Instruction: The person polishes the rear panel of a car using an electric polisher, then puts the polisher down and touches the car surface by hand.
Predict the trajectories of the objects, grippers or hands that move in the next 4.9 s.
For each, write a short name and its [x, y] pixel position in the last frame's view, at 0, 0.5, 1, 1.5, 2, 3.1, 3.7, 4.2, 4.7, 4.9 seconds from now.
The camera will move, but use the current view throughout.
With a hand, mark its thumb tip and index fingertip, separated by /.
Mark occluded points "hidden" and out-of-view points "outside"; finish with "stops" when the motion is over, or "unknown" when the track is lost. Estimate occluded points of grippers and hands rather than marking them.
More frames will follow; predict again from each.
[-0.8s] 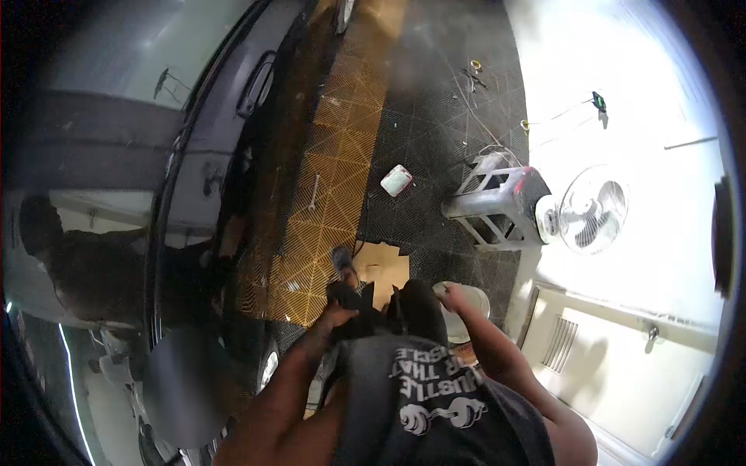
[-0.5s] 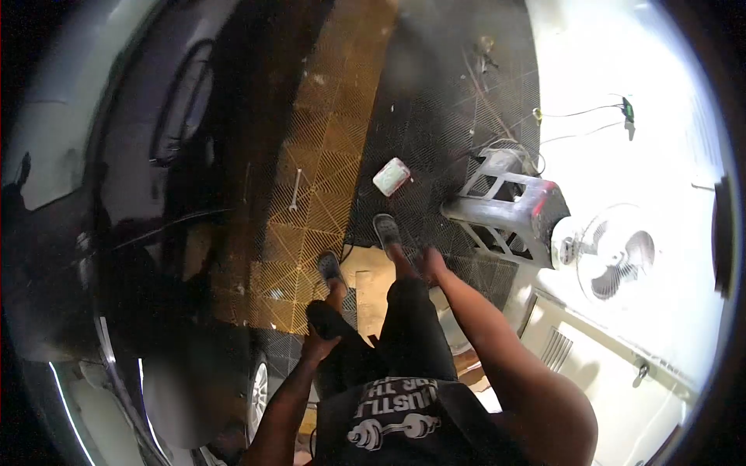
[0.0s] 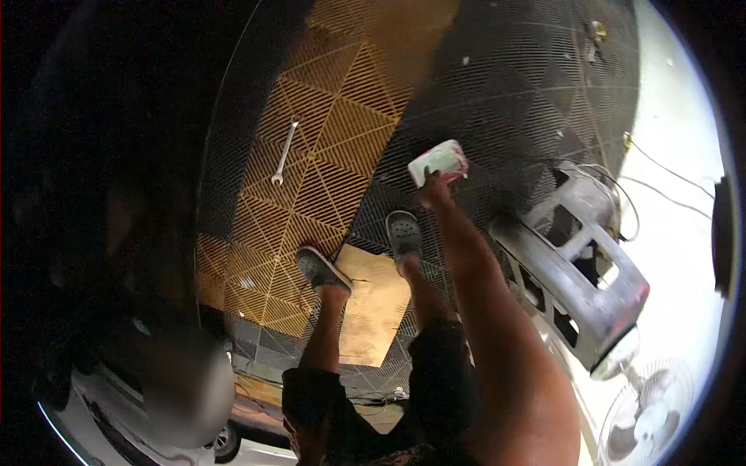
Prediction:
left hand: [328, 413]/[286, 405] [346, 414]/[326, 407] outside/[352, 452] outside outside/[312, 464] outside outside outside unknown
right hand: [424, 194]/[424, 167] [410, 267]/[411, 240] outside outside outside outside outside outside stops

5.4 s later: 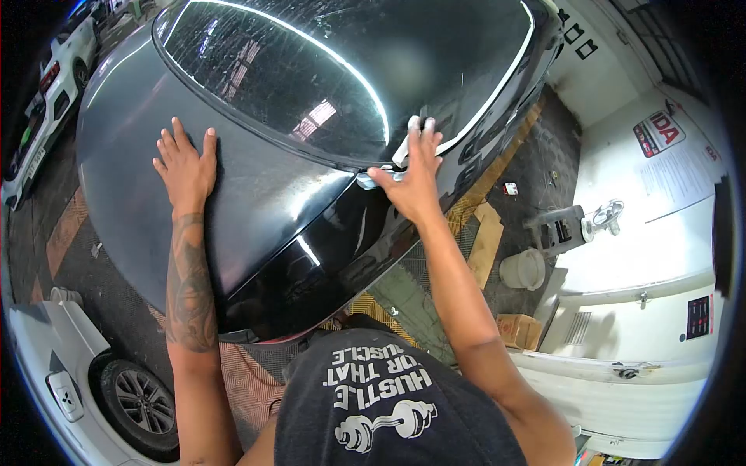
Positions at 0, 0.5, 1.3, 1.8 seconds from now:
small white pad: [415, 122] [423, 118] [430, 124] [432, 128]

